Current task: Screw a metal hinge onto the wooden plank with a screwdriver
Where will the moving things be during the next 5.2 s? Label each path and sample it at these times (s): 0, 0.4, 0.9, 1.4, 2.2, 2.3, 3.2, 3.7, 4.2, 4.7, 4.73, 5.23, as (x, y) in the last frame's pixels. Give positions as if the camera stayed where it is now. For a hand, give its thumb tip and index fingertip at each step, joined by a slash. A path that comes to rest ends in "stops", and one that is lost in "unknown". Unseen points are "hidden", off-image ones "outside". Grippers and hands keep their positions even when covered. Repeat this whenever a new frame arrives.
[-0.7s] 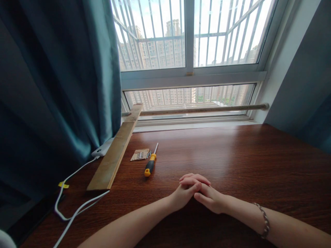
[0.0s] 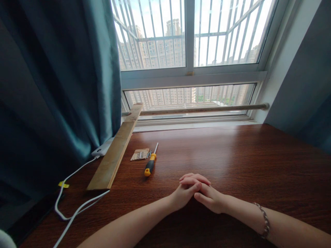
left hand: (201, 184)/(210, 187) (201, 184)/(210, 187) (201, 184)/(210, 187) (201, 184)/(210, 187) (201, 184)/(210, 187) (201, 184)/(210, 187) (201, 184)/(210, 187) (201, 184)/(210, 187) (201, 184)/(210, 186) (201, 176)/(201, 158) (199, 174)/(200, 158) (155, 155)/(149, 155)
right hand: (194, 195)/(182, 184) (194, 195)/(182, 185) (194, 195)/(182, 184) (194, 195)/(182, 184) (194, 195)/(182, 184) (194, 195)/(182, 184) (194, 195)/(182, 184) (194, 195)/(182, 185) (194, 195)/(182, 185) (197, 170)/(191, 154) (197, 166)/(191, 152) (155, 166)/(156, 166)

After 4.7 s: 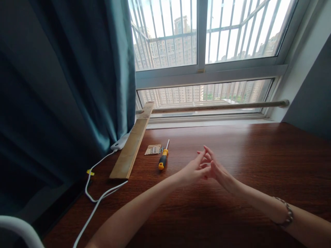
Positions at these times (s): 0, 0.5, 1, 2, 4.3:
yellow and black screwdriver: (164, 156) (164, 156) (165, 155) (262, 157) (265, 160)
left hand: (214, 168)/(213, 153) (167, 150)/(161, 150) (165, 152)/(162, 152) (174, 151)/(169, 156) unknown
right hand: (211, 160)/(204, 148) (168, 160)/(169, 160) (161, 161)/(162, 161) (262, 160)/(266, 162) (163, 150)/(164, 150)

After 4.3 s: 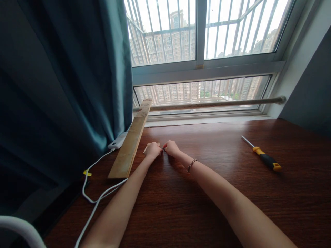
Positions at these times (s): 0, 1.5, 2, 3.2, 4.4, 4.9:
bunch of dark screws: (162, 149) (181, 148) (216, 156) (244, 154) (251, 155) (251, 155)
right hand: (162, 148)/(164, 149) (183, 148)/(182, 149) (217, 156)/(212, 156) (247, 155)/(246, 159) (154, 163)/(153, 163) (127, 165)/(129, 164)

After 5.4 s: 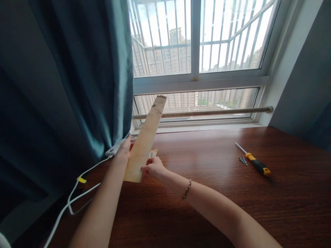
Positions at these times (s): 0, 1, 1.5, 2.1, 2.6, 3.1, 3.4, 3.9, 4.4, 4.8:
long wooden plank: (146, 138) (211, 150) (214, 150) stops
metal hinge on small wood piece: (153, 154) (153, 154) (153, 154) (153, 154) (153, 154) (150, 154) (150, 154) (157, 153) (178, 156) (188, 143)
left hand: (133, 137)/(139, 142) (206, 164)/(207, 160) (210, 163)/(210, 160) (208, 163)/(205, 159) (155, 159)/(151, 148) (152, 158)/(146, 148) (152, 157)/(146, 148) (157, 157)/(151, 147) (181, 164)/(174, 148) (186, 148)/(188, 147)
right hand: (141, 169)/(143, 167) (227, 182)/(220, 176) (229, 181)/(220, 176) (231, 182)/(224, 178) (211, 176)/(206, 170) (204, 156)/(210, 143) (205, 156)/(211, 146) (189, 164)/(187, 159) (179, 160)/(181, 158) (189, 147)/(191, 146)

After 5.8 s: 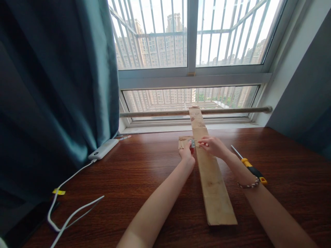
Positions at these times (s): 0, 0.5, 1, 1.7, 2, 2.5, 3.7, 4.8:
right hand: (201, 144)/(198, 144) (199, 147)/(194, 148) (199, 146)/(196, 149) (200, 144)/(196, 141) (200, 144)/(196, 141) (200, 144)/(196, 142) (212, 138)/(208, 133) (237, 157)/(235, 156)

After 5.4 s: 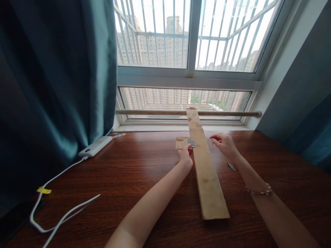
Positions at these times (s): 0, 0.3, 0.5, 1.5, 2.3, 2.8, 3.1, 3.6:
single dark screw: (210, 139) (195, 136) (193, 139) stops
right hand: (212, 138)/(209, 138) (197, 134)/(194, 134) (196, 136)/(193, 136) (195, 137)/(193, 138) (195, 137)/(193, 139) (196, 138)/(194, 139) (195, 138)/(193, 140) (194, 139)/(192, 137)

